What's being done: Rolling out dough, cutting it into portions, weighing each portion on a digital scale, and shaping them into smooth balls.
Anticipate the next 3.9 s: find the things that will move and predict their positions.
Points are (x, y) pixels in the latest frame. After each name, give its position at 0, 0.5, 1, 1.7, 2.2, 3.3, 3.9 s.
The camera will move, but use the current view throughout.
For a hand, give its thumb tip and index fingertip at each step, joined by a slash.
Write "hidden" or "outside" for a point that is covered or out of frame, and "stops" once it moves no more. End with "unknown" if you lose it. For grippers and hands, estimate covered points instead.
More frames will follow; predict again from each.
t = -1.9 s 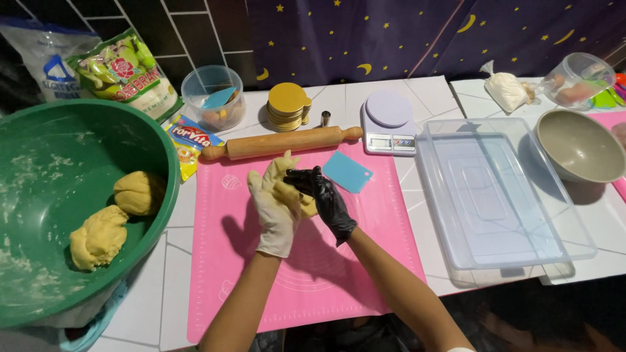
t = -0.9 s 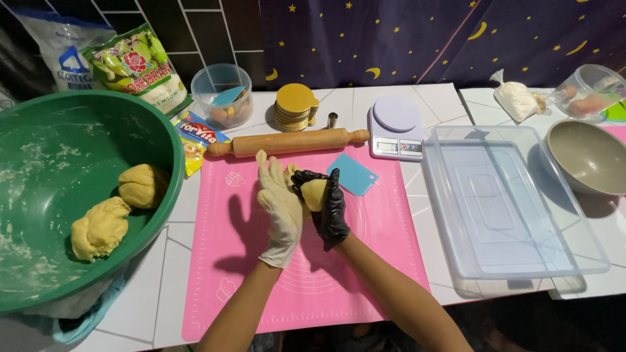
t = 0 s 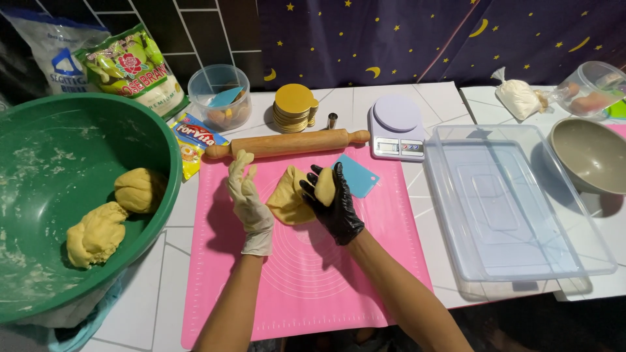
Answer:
small yellow dough ball: (325, 187) (317, 201) (325, 207) (319, 196) (315, 197) (317, 183) (331, 207)
left hand: (243, 179)/(243, 159) (252, 181)/(253, 162) (258, 184)/(259, 167) (257, 185)/(259, 167) (254, 181)/(258, 169) stops
right hand: (332, 165)/(312, 166) (330, 169)/(313, 179) (331, 169)/(321, 202) (324, 172)/(314, 174) (323, 172)/(314, 182) (321, 165)/(309, 170) (332, 175)/(319, 184)

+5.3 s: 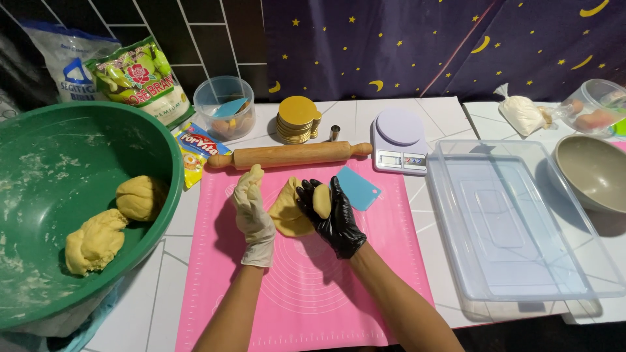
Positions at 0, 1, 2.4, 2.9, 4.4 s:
small yellow dough ball: (322, 200) (308, 204) (325, 204) (312, 197) (333, 214)
right hand: (331, 177)/(311, 179) (320, 183)/(310, 194) (331, 177)/(317, 182) (320, 181)/(309, 189) (329, 182)/(326, 214)

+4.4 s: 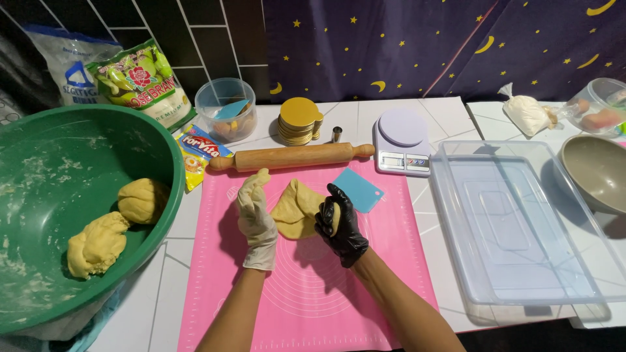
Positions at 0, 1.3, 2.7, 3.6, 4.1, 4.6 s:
small yellow dough ball: (335, 217) (326, 205) (316, 199) (325, 207) (312, 198) (331, 215)
right hand: (331, 184)/(328, 217) (332, 179)/(317, 182) (320, 181)/(311, 187) (334, 177)/(314, 184) (322, 177)/(312, 187) (335, 187)/(327, 192)

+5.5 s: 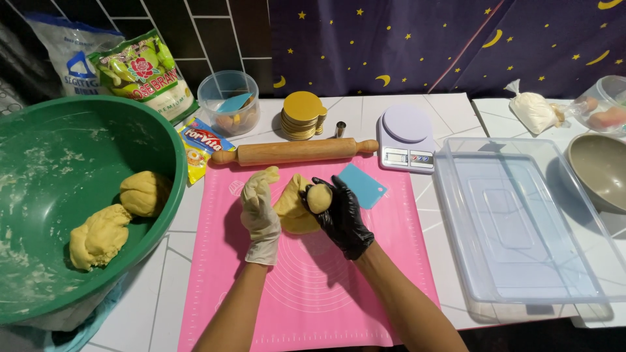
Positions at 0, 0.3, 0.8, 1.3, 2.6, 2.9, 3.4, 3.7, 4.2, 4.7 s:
small yellow dough ball: (319, 198) (327, 200) (325, 193) (335, 208) (341, 208) (325, 192) (342, 205) (329, 196) (325, 190) (341, 203)
left hand: (261, 185)/(273, 181) (260, 184)/(273, 181) (261, 184)/(273, 181) (265, 184)/(270, 176) (260, 183)/(272, 181) (259, 184)/(271, 181) (269, 188)/(274, 183) (269, 189)/(279, 184) (266, 199)/(271, 195) (273, 191)/(279, 186)
right hand: (328, 174)/(313, 179) (339, 176)/(324, 178) (331, 171)/(318, 175) (344, 181)/(325, 191) (341, 176)/(331, 199) (324, 174)/(315, 179) (345, 173)/(331, 193) (340, 171)/(321, 174) (330, 174)/(316, 178) (342, 176)/(334, 192)

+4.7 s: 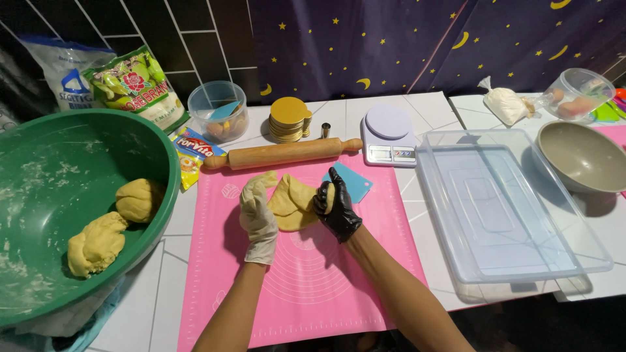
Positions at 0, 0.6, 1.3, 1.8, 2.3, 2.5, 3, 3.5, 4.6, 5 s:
small yellow dough ball: (329, 197) (329, 197) (313, 188) (324, 197) (333, 199) (310, 190) (331, 198) (325, 191) (324, 190) (326, 199)
left hand: (263, 188)/(269, 183) (257, 188)/(264, 182) (257, 187)/(267, 185) (253, 183)/(267, 181) (252, 183)/(263, 180) (256, 184)/(262, 180) (252, 183)/(266, 182) stops
right hand: (327, 171)/(321, 186) (330, 171)/(320, 181) (322, 168)/(304, 172) (328, 172)/(318, 188) (332, 168)/(320, 186) (331, 167)/(308, 176) (332, 170)/(319, 189) (330, 168)/(322, 176) (329, 167)/(311, 171) (330, 171)/(327, 189)

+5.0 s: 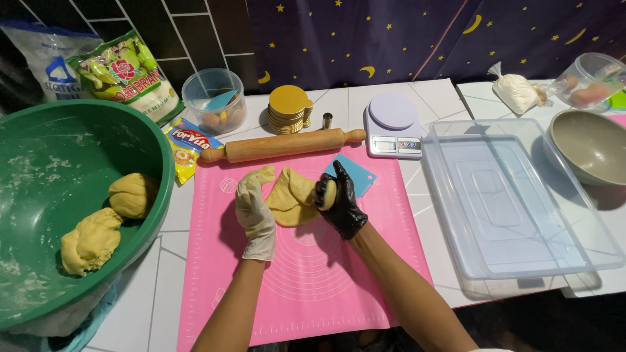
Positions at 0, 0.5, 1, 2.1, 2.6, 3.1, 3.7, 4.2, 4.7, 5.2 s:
small yellow dough ball: (329, 195) (331, 185) (321, 181) (341, 189) (321, 180) (317, 186) (331, 198) (328, 185) (317, 185) (331, 196)
right hand: (333, 165)/(329, 184) (336, 159)/(328, 170) (333, 161)/(319, 170) (345, 156)/(333, 186) (335, 156)/(319, 159) (323, 165)/(316, 174) (338, 166)/(326, 183) (336, 159)/(320, 163) (315, 164)/(304, 171) (333, 163)/(321, 188)

